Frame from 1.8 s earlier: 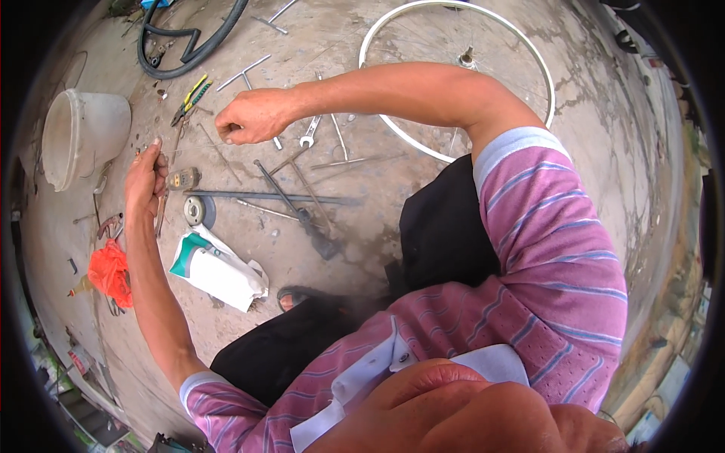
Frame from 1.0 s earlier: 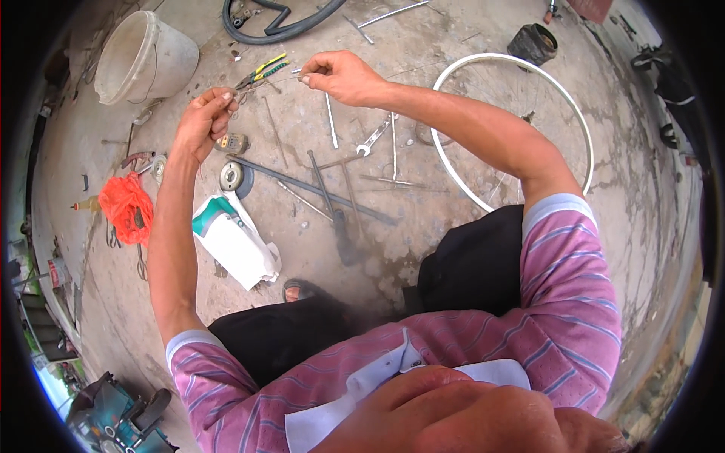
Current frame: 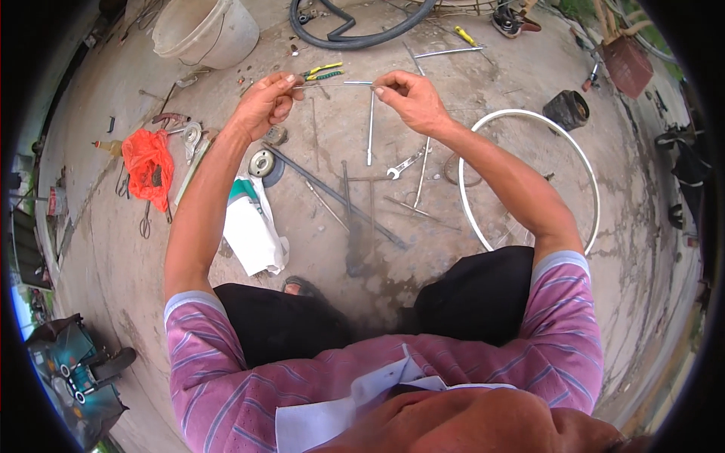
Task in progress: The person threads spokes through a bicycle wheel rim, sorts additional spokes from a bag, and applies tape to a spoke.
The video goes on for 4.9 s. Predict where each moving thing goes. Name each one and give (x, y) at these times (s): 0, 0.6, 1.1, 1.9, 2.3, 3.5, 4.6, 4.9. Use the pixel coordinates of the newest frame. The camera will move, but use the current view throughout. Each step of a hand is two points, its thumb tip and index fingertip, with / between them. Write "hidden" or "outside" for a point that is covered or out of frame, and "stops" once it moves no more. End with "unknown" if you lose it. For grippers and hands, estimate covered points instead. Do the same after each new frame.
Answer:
left hand: (292, 76)/(297, 86) (295, 75)/(300, 89) (295, 72)/(298, 88) (298, 67)/(294, 89) (287, 66)/(291, 85) (289, 67)/(295, 84) (291, 70)/(296, 86) (309, 87)/(305, 105)
right hand: (376, 92)/(375, 89) (382, 88)/(380, 84) (383, 85)/(381, 81) (380, 82)/(378, 78) (381, 74)/(383, 73) (383, 77)/(384, 76) (380, 88)/(379, 87) (376, 117)/(384, 118)

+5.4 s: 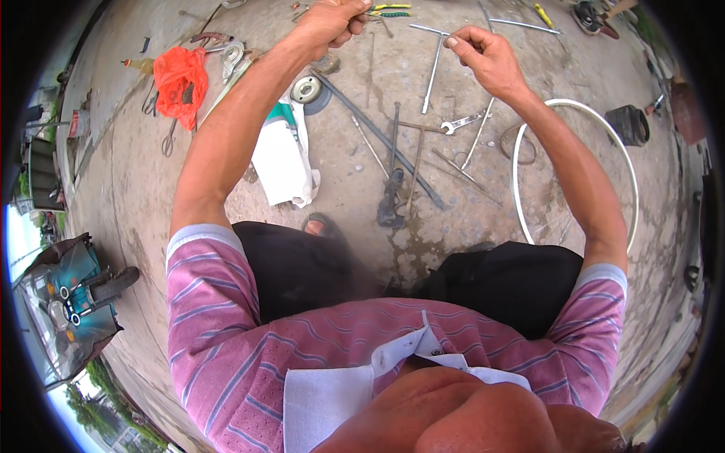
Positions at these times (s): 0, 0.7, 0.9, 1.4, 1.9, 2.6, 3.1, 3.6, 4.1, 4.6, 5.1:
white and teal bag: (285, 157) (285, 157) (285, 157) (285, 157) (285, 157) (274, 153) (281, 126) (290, 124) stops
silver metal spoke: hidden hidden hidden hidden hidden hidden hidden hidden hidden (356, 146) (377, 154)
left hand: (362, 2)/(360, 17) (371, 3)/(370, 22) (372, 11)/(377, 21) (294, 4)/(306, 12) (283, 212)/(277, 213) (290, 209)/(275, 189) (318, 151)/(303, 143) (296, 143)/(295, 145) (300, 146)/(298, 148) (303, 145)/(301, 147) (293, 157)/(299, 146)
right hand: (449, 40)/(448, 45) (451, 42)/(454, 46) (459, 36)/(460, 40) (443, 41)/(445, 44) (425, 105)/(424, 94) (290, 162)/(306, 161) (312, 104)/(322, 100) (351, 149)/(363, 148) (343, 147)/(347, 142) (381, 136)/(388, 141) (438, 177)/(437, 183)

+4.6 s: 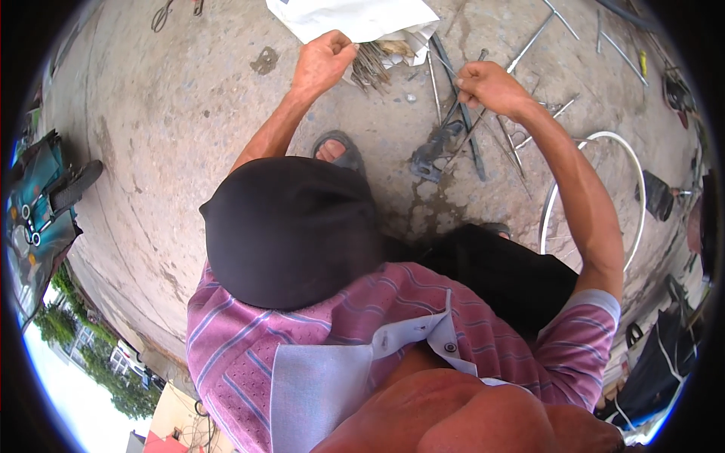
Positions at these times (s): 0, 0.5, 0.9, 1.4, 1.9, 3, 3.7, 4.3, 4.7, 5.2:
white and teal bag: (353, 17) (355, 32) stops
silver metal spoke: (425, 75) (457, 101) (441, 101) (434, 96) (435, 100) (438, 96) (440, 92) (440, 91) (434, 100) (429, 99)
left hand: (357, 48)/(350, 49) (343, 60)/(355, 48) (344, 56)/(362, 45) (333, 49)/(349, 51) (335, 52)/(347, 55) (350, 59)/(365, 53) (356, 58)/(365, 61) (360, 62)/(368, 71) stops
right hand: (461, 79)/(464, 87) (515, 164)/(509, 167) (510, 164)/(504, 164) (510, 158)/(504, 159) (507, 158)/(503, 159) (502, 139)/(500, 146) (502, 137)/(504, 140) (513, 132)/(516, 130) (495, 139)/(496, 156) (488, 138)/(487, 142)

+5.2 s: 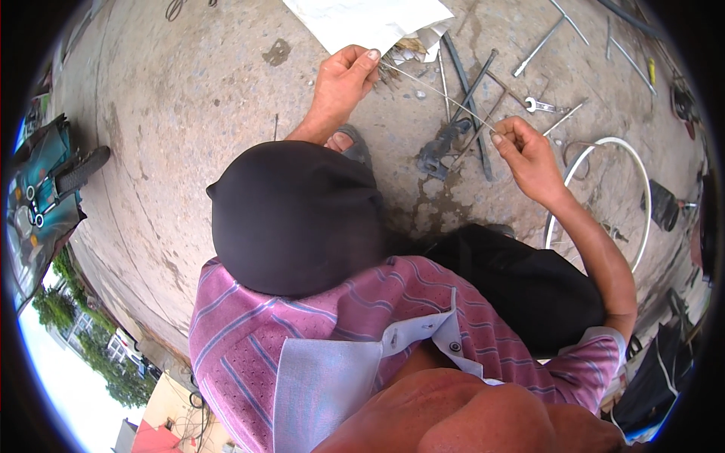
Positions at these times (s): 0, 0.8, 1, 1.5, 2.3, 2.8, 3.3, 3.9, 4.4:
silver metal spoke: (439, 93) (441, 102) (440, 105) (443, 92) (446, 106) (437, 110) (401, 77) hidden hidden
left hand: (372, 51)/(378, 62) (379, 66)/(390, 65) (378, 66)/(391, 64) (372, 55)/(382, 54) (385, 74)/(381, 92) (387, 77)/(382, 97) (362, 66)/(364, 81) stops
right hand: (497, 134)/(496, 139) (498, 146)/(499, 152) (496, 150)/(495, 155) (499, 139)/(497, 146) (501, 139)/(504, 135) (487, 141)/(489, 137) (422, 86)/(430, 84) (389, 70)/(401, 63) (397, 70)/(403, 68)

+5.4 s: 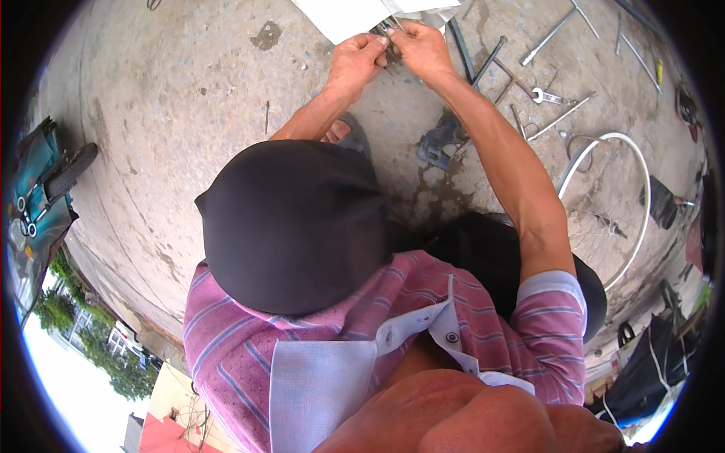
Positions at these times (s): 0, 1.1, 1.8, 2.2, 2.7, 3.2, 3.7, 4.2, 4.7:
silver metal spoke: hidden (383, 54) (398, 75) (420, 87) (513, 112) (482, 87) (423, 75) (427, 148) hidden
left hand: (385, 40)/(388, 47) (357, 51)/(363, 55) (365, 60)/(368, 66) (376, 73)/(377, 79) (402, 95)/(402, 100) (410, 90)/(410, 96) (369, 112)/(371, 115) (348, 115)/(351, 121) unknown
right hand: (391, 34)/(395, 41) (390, 72)/(396, 73) (422, 102)/(428, 99) (456, 125)/(466, 125) (536, 189)/(538, 184) (531, 144)/(535, 146) (465, 97)/(469, 98) (489, 159)/(477, 154) unknown

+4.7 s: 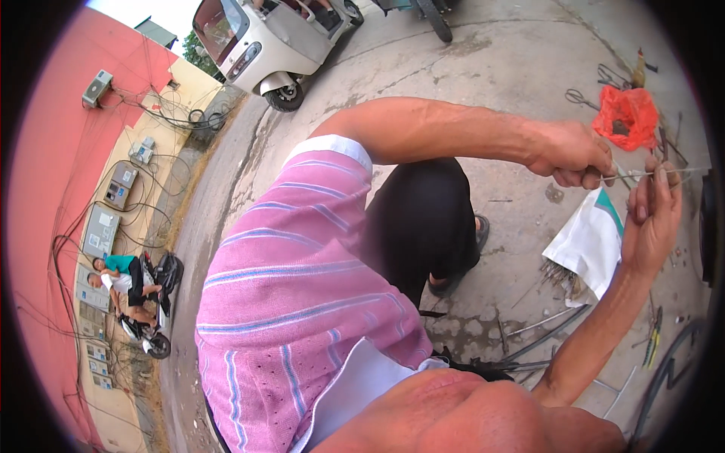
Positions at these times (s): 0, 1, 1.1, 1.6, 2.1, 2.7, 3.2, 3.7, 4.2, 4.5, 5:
dark metal spoke: hidden hidden (702, 274) hidden hidden hidden (699, 285) (696, 282) (692, 270) (688, 265) (685, 259)
silver metal spoke: (657, 172) (643, 211) (691, 247) (695, 272) (689, 279) (680, 285) (679, 284) (680, 284) (683, 281) (684, 278) (685, 274)
left hand: (609, 174)/(605, 186) (624, 184)/(622, 200) (618, 179)/(618, 199) (621, 181)/(625, 209) (624, 188)/(624, 206) (628, 191)/(626, 192) (627, 180)/(623, 198) (625, 185)/(619, 203) (623, 200)/(620, 210) (629, 182)/(623, 203) (623, 199)/(619, 213)
right hand: (660, 175)/(656, 167) (655, 219)/(655, 208) (654, 213)/(655, 201) (655, 228)/(659, 218) (648, 223)/(653, 218) (655, 223)/(643, 227) (656, 221)/(642, 224) (658, 222)/(638, 230) stops

